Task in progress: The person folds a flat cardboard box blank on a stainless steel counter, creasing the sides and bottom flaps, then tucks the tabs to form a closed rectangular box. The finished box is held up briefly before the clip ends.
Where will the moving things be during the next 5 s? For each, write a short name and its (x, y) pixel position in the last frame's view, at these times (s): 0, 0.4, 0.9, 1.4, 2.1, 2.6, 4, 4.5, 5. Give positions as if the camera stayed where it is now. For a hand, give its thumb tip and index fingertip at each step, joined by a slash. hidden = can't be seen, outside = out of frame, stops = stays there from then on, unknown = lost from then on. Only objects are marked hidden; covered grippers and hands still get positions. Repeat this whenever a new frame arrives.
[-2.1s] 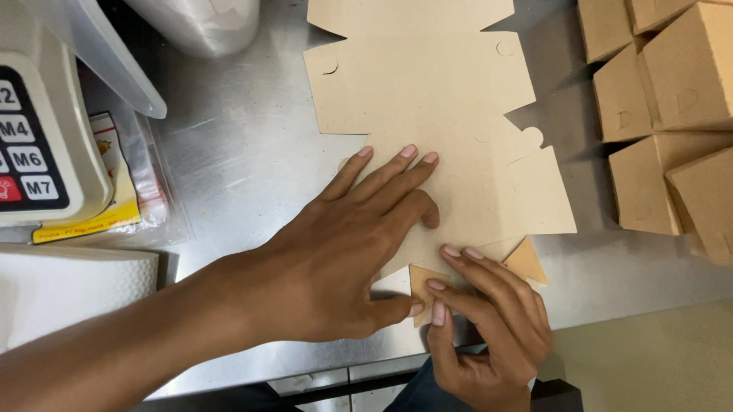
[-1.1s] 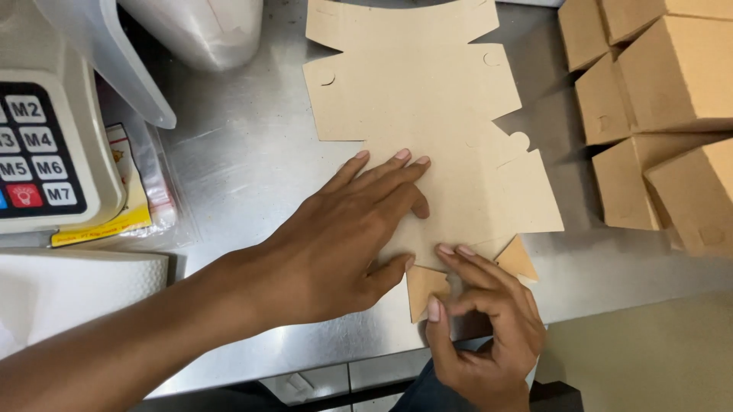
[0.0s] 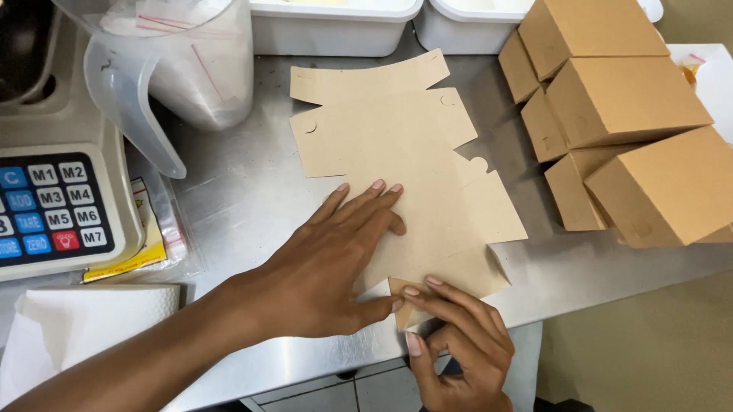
die-cut kraft cardboard box blank: (400, 172) (401, 171) (411, 175) (411, 176) (407, 157) (402, 157) (380, 168) stops
left hand: (398, 307)/(400, 243) (392, 283)/(403, 234) (401, 347)/(429, 295) (400, 323)/(387, 303) (391, 252)/(368, 237) (391, 237)/(375, 218) (375, 273)/(428, 251) (377, 266)/(426, 247) (373, 270)/(425, 253)
right hand: (414, 326)/(430, 363) (420, 319)/(429, 355) (556, 268)/(499, 258) (525, 263)/(516, 251) (495, 243)/(519, 261) (474, 243)/(512, 265) (444, 250)/(453, 197) (446, 226)/(450, 180) (455, 223)/(447, 182)

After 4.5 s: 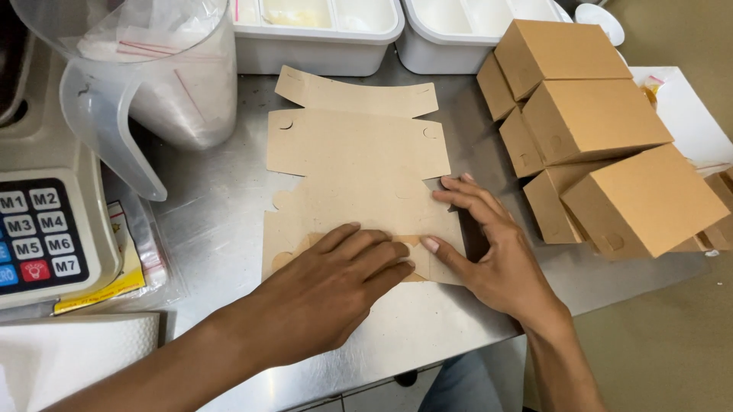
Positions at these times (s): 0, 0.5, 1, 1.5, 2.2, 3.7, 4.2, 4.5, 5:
left hand: (363, 286)/(410, 265) (358, 289)/(410, 270) (367, 282)/(401, 270) (378, 287)/(398, 270) (368, 283)/(401, 270) (371, 276)/(410, 255) stops
right hand: (429, 243)/(432, 198) (438, 240)/(429, 200) (422, 278)/(429, 191) (424, 274)/(428, 194) (425, 254)/(432, 187) (436, 228)/(437, 182) (419, 270)/(429, 182) (424, 251)/(430, 186) (430, 237)/(431, 190)

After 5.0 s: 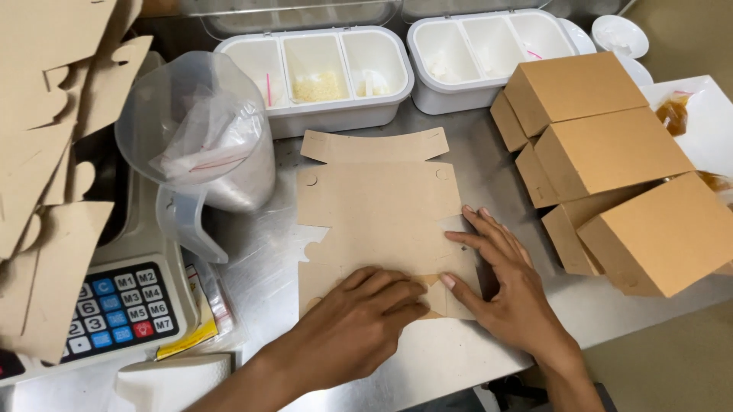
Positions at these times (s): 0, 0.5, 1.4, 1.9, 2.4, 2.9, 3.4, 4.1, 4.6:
die-cut kraft cardboard box blank: (386, 231) (372, 238) (379, 224) (380, 222) (380, 220) (380, 218) (380, 219) (388, 224) (391, 222)
left hand: (394, 319)/(426, 309) (346, 249)/(325, 274) (356, 295)/(362, 267) (358, 302)/(356, 266) (358, 312)/(347, 266) (354, 289)/(346, 262) (351, 283)/(345, 258) (354, 273)/(347, 255) (366, 308)/(353, 264)
right hand: (446, 279)/(445, 237) (429, 281)/(372, 271) (417, 261)/(377, 280) (414, 261)/(374, 289) (411, 260)/(374, 286) (410, 259)/(374, 284) (416, 255)/(374, 283) (422, 264)/(375, 292) (422, 270)/(377, 290)

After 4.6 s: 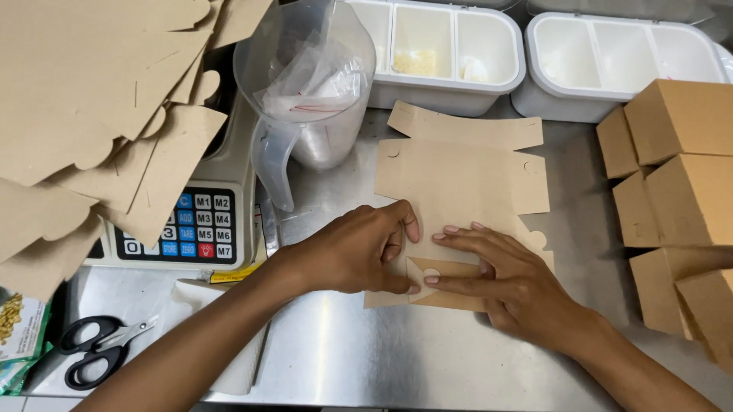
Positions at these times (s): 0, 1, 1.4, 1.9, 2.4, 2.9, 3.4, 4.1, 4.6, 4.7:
left hand: (414, 295)/(411, 248) (410, 272)/(410, 241) (408, 253)/(409, 239) (408, 274)/(415, 246) (408, 309)/(415, 250) (407, 285)/(412, 246) (408, 264)/(412, 244) (406, 256)/(412, 243) (408, 300)/(414, 249) (406, 302)/(414, 248)

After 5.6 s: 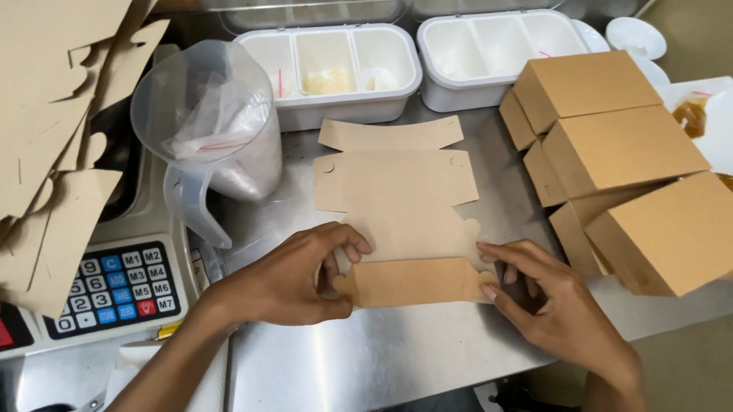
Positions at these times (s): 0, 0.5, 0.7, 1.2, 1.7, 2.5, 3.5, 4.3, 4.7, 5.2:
die-cut kraft cardboard box blank: (400, 215) (412, 220) (419, 222) (419, 223) (421, 233) (449, 253) (393, 282) (397, 283) stops
left hand: (346, 308)/(365, 262) (343, 302)/(371, 283) (336, 305)/(370, 325) (351, 299)/(371, 266) (360, 360)/(363, 307) (415, 370)/(428, 337) (459, 322)/(461, 324) (465, 320)/(466, 327) (466, 332)/(473, 333) (470, 333)/(478, 336)
right hand: (487, 293)/(476, 248) (491, 303)/(486, 297) (506, 309)/(487, 310) (497, 308)/(501, 254) (505, 304)/(496, 270) (464, 361)/(468, 339) (523, 329)/(529, 304) (511, 320)/(514, 317) (494, 335)/(500, 288) (492, 336)/(499, 293)

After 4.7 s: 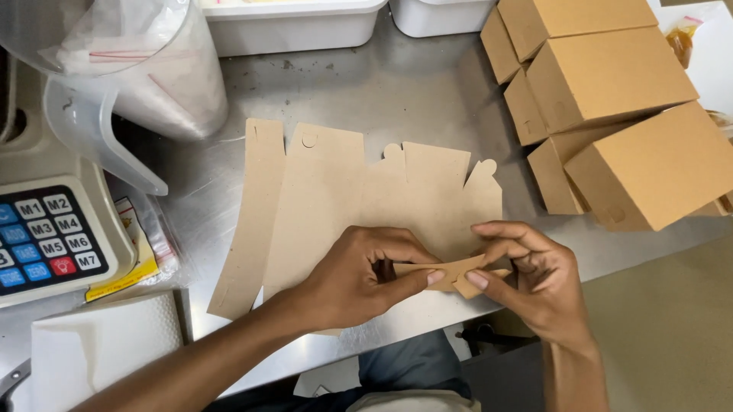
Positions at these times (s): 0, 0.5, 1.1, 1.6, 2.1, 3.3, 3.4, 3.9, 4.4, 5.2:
die-cut kraft cardboard box blank: (366, 227) (370, 224) (372, 225) (373, 225) (374, 226) (376, 228) (381, 229) (383, 218) (356, 232) (458, 245)
left hand: (440, 276)/(447, 277) (445, 276)/(452, 280) (448, 275)/(455, 278) (449, 276)/(456, 278) (450, 287)/(461, 285) (446, 293)/(448, 285) (446, 302)/(448, 293) (408, 308)/(406, 320) (302, 369)/(296, 350) (319, 337)/(393, 267)
right hand: (468, 278)/(476, 231) (466, 279)/(475, 236) (471, 280)/(478, 249) (465, 287)/(468, 280) (456, 296)/(472, 294) (531, 282)/(502, 231) (546, 272)/(529, 208) (550, 240)/(540, 186) (492, 255)/(470, 238) (513, 302)/(504, 298)

